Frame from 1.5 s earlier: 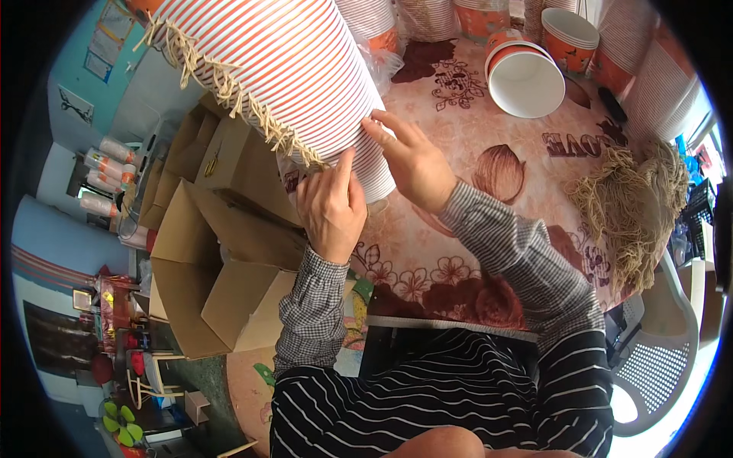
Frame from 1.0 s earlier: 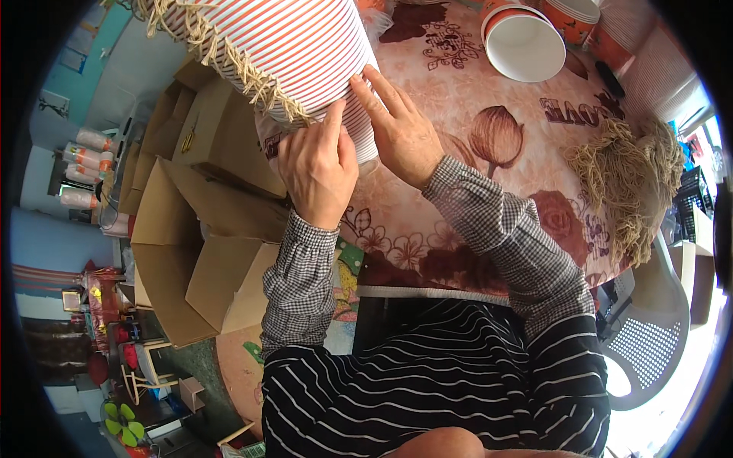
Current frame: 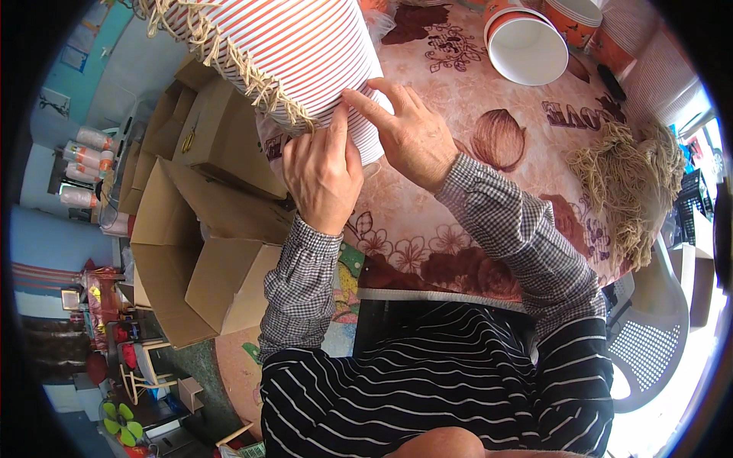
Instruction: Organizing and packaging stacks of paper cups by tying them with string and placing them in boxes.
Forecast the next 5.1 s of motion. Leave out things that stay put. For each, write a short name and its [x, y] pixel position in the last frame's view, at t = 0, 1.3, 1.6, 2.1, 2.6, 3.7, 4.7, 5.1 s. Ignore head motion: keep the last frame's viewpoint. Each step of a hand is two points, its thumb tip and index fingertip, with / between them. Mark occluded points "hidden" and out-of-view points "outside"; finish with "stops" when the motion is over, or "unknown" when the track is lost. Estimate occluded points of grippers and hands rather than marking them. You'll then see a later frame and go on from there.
left hand: [345, 135]/[345, 100] [326, 116]/[329, 89] [326, 116]/[327, 85] [325, 119]/[328, 88] [312, 107]/[315, 70] [302, 119]/[312, 77] [305, 119]/[313, 79] [309, 120]/[318, 82]
right hand: [385, 122]/[350, 89] [380, 117]/[347, 87] [374, 113]/[340, 81] [364, 104]/[332, 71] [369, 101]/[335, 70] [370, 111]/[330, 74] [359, 115]/[327, 75] [360, 115]/[328, 77]

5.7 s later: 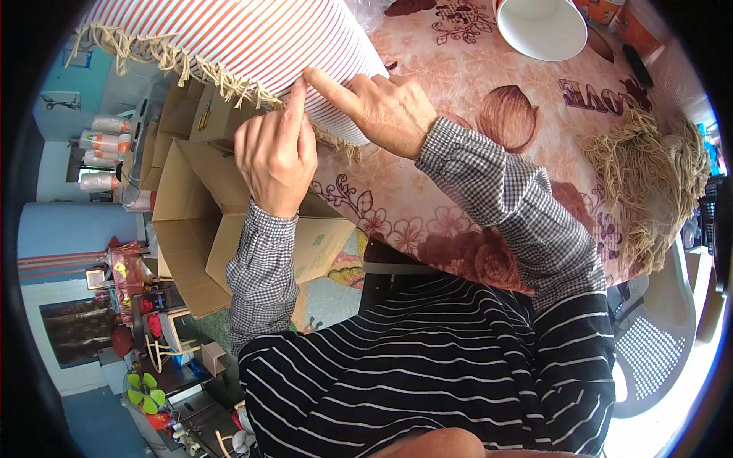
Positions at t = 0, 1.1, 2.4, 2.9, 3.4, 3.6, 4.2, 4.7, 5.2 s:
left hand: [301, 113]/[304, 75] [298, 102]/[296, 66] [294, 99]/[293, 60] [287, 102]/[289, 66] [288, 102]/[290, 67] [291, 102]/[290, 67] [279, 92]/[275, 58] [265, 91]/[263, 57] [266, 89]/[262, 56]
right hand: [350, 99]/[309, 68] [359, 101]/[315, 66] [351, 96]/[311, 63] [352, 85]/[306, 51] [330, 85]/[294, 48] [342, 76]/[301, 45] [342, 77]/[305, 47] [342, 74]/[305, 46] [336, 68]/[298, 42]

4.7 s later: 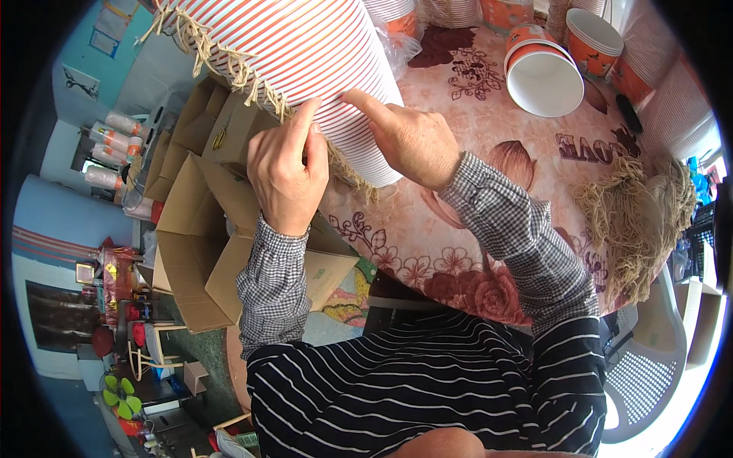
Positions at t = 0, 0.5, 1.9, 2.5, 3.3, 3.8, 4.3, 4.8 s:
left hand: [313, 126]/[318, 96] [314, 125]/[317, 95] [302, 110]/[304, 79] [301, 104]/[305, 75] [303, 106]/[305, 75] [303, 105]/[307, 74] [305, 110]/[310, 80] [309, 109]/[310, 76]
right hand: [378, 122]/[351, 93] [374, 117]/[347, 88] [365, 105]/[337, 75] [364, 103]/[332, 71] [358, 93]/[318, 56] [369, 99]/[324, 59] [350, 60]/[329, 49] [335, 52]/[322, 44]

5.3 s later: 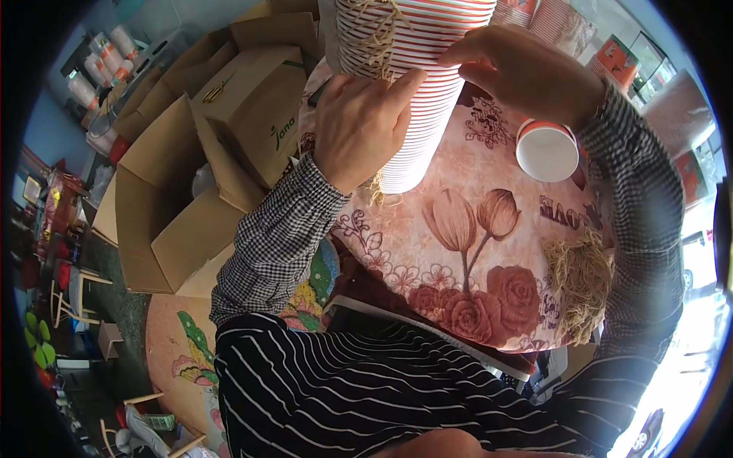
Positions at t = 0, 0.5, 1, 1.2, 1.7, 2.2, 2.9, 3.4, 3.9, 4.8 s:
left hand: [400, 97]/[425, 71] [405, 97]/[426, 74] [408, 96]/[426, 73] [408, 93]/[429, 63] [392, 78]/[430, 44] [401, 73]/[425, 45] [399, 72]/[424, 47] [407, 51]/[436, 19] [407, 49]/[433, 22] [414, 22]/outside
right hand: [466, 72]/[450, 59] [460, 85]/[447, 62] [459, 89]/[448, 63] [460, 92]/[449, 62] [458, 93]/[448, 65] [458, 93]/[447, 63] [460, 77]/[449, 35] [460, 77]/[451, 35] [461, 68]/[458, 5] [470, 57]/[458, 12]

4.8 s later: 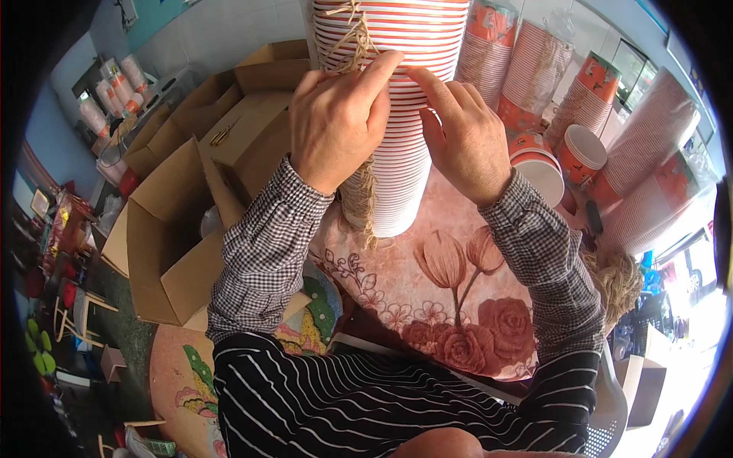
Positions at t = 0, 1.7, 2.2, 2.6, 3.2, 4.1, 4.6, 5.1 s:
left hand: [382, 84]/[404, 50] [384, 53]/[410, 24] [382, 52]/[405, 23] [384, 53]/[406, 26] [387, 35]/[407, 7] [388, 31]/[401, 6] [400, 33]/[419, 8] [389, 24]/[400, 1]
right hand: [435, 110]/[419, 70] [437, 79]/[425, 40] [439, 70]/[432, 21] [437, 58]/[431, 7] [437, 57]/[430, 11] [431, 69]/[426, 4] [460, 64]/[450, 19] [562, 195]/[562, 193]

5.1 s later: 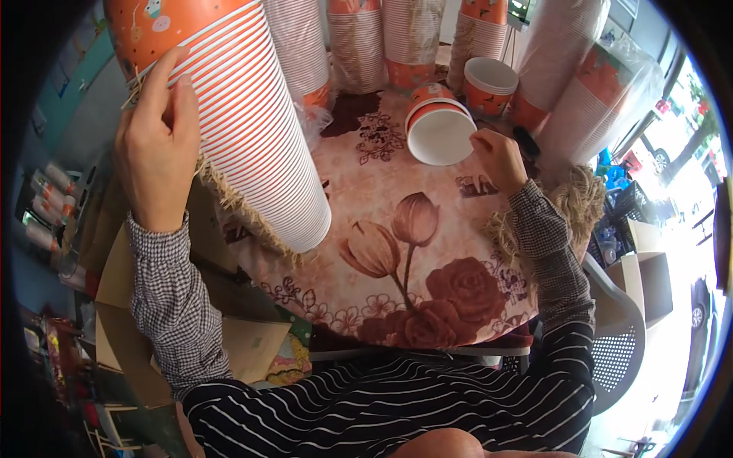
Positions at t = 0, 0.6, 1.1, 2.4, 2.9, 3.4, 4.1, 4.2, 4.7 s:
orange paper cup with white inside: [441, 134] [429, 131] [434, 137] [355, 145] stops
short stack of orange paper cups: [433, 100] [433, 100] [433, 100] [433, 117] [457, 130] [447, 112] stops
left hand: [176, 80]/[177, 51] [177, 93]/[177, 62] [172, 93]/[175, 59] [184, 87]/[183, 54] [172, 98]/[172, 62] outside [491, 208]/[510, 218] [498, 192]/[514, 202] [511, 182]/[525, 192]
right hand: [470, 139]/[470, 136] [445, 117]/[446, 105] [463, 143]/[461, 133] [461, 122]/[464, 115] [486, 144]/[490, 144] [465, 154]/[466, 146] [404, 201]/[401, 198] [400, 206]/[398, 203] [397, 209]/[395, 205]

